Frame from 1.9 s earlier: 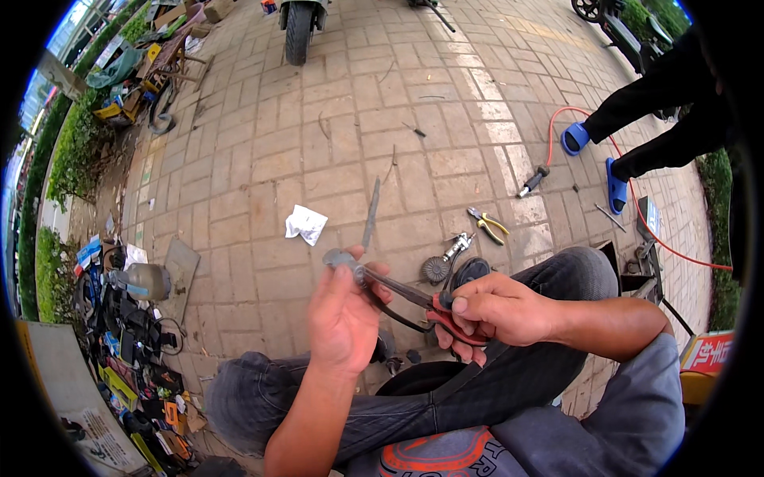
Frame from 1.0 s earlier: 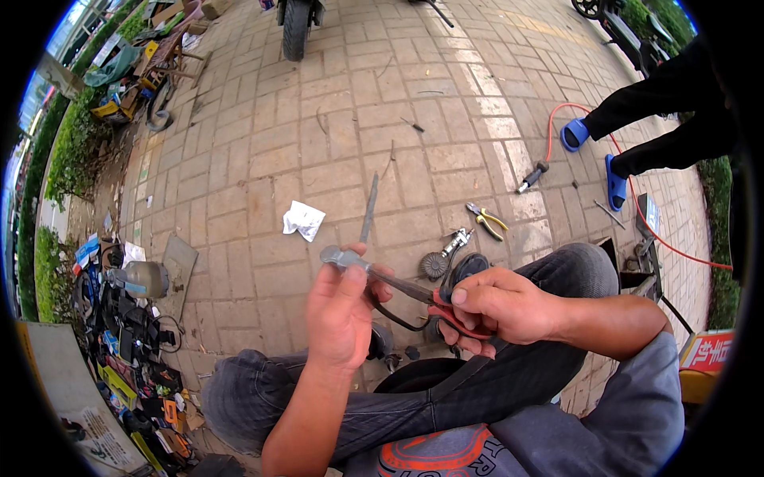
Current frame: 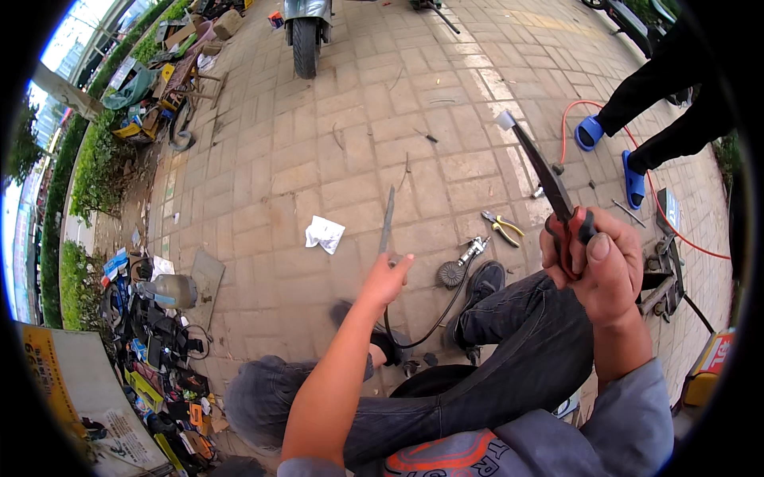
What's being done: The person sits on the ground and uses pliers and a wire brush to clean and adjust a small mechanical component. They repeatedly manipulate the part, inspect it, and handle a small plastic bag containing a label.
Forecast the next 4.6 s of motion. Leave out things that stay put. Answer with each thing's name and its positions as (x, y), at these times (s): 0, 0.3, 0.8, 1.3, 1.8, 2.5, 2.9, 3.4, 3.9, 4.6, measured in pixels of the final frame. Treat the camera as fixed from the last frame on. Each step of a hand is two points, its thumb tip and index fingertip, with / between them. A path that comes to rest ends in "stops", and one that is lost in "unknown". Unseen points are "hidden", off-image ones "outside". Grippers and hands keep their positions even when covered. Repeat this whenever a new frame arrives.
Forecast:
red-handled needle-nose pliers: (559, 203) (562, 230) (543, 271) (450, 273) (420, 324) (412, 337) (538, 243) (504, 240) stops
tire inflator gauge with black hose and metal chuck: (418, 342) (429, 337) (415, 327) stops
white plastic bag with label: (323, 234) (323, 234) (323, 234) (371, 242) (356, 299) (353, 305) (358, 314) (402, 324) (391, 365) (397, 390)
small white plastic insert: (505, 119) (522, 161) (480, 220) (394, 242) hidden hidden hidden hidden hidden hidden
left hand: (404, 257)/(397, 261) (424, 261)/(412, 264) (327, 241)/(317, 241) (354, 260)/(356, 255) (348, 340)/(356, 323) (344, 341)/(351, 326) (344, 350)/(350, 337) (384, 368)/(390, 353) (393, 381)/(380, 317) (392, 380)/(391, 351)
right hand: (590, 240)/(548, 250) (592, 243)/(572, 247) (541, 253)/(545, 262) (478, 296)/(487, 285) (450, 351)/(466, 333) (454, 362)/(462, 342) (545, 255)/(559, 239) (424, 319)/(443, 304) (433, 371)/(441, 344) (434, 369)/(437, 350)

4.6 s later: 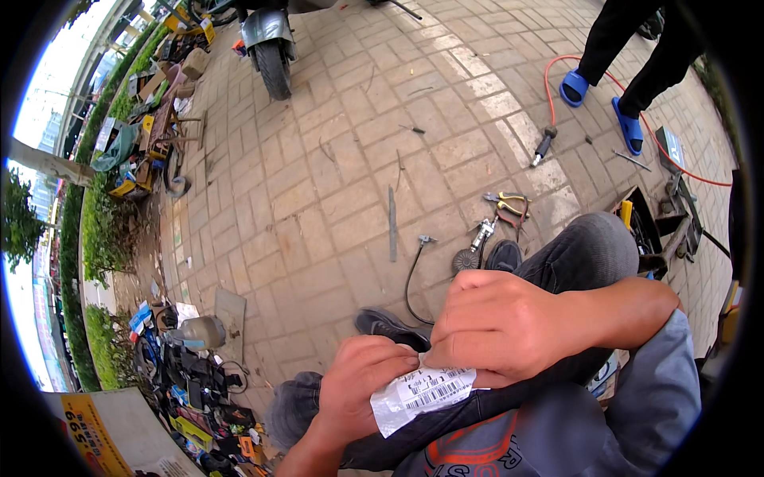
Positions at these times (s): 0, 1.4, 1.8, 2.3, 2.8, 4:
white plastic bag with label: (420, 395) (421, 358) (425, 361) (377, 320) (356, 300) (364, 303)
left hand: (417, 384)/(409, 357) (375, 358)/(391, 340) (400, 348)/(398, 341) (363, 333)/(370, 320) (366, 333)/(370, 322) (333, 357)/(346, 336)
right hand: (450, 371)/(450, 352) (410, 316)/(405, 317) (411, 338)/(409, 321) (390, 309)/(388, 298) (391, 293)/(389, 291) (395, 330)/(387, 324)

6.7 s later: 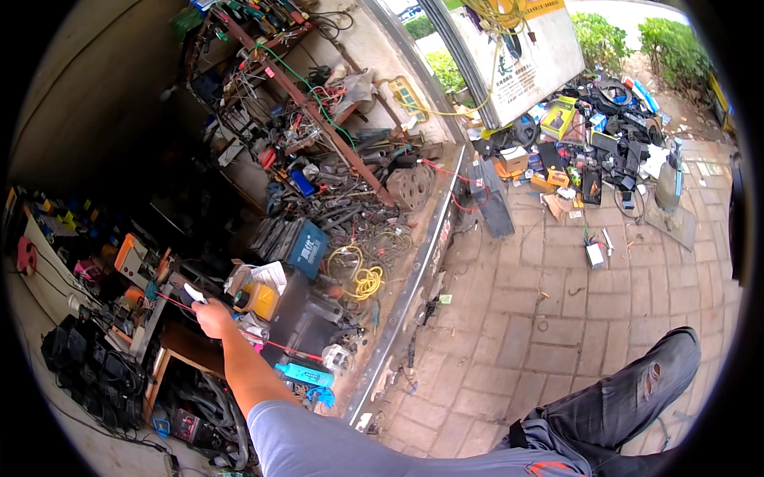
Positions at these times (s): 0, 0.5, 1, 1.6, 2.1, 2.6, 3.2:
left hand: (207, 299)/(200, 304) (278, 225)/(269, 226) (601, 268)/(602, 250) (676, 363)/(678, 368) (691, 371)/(701, 348) outside outside

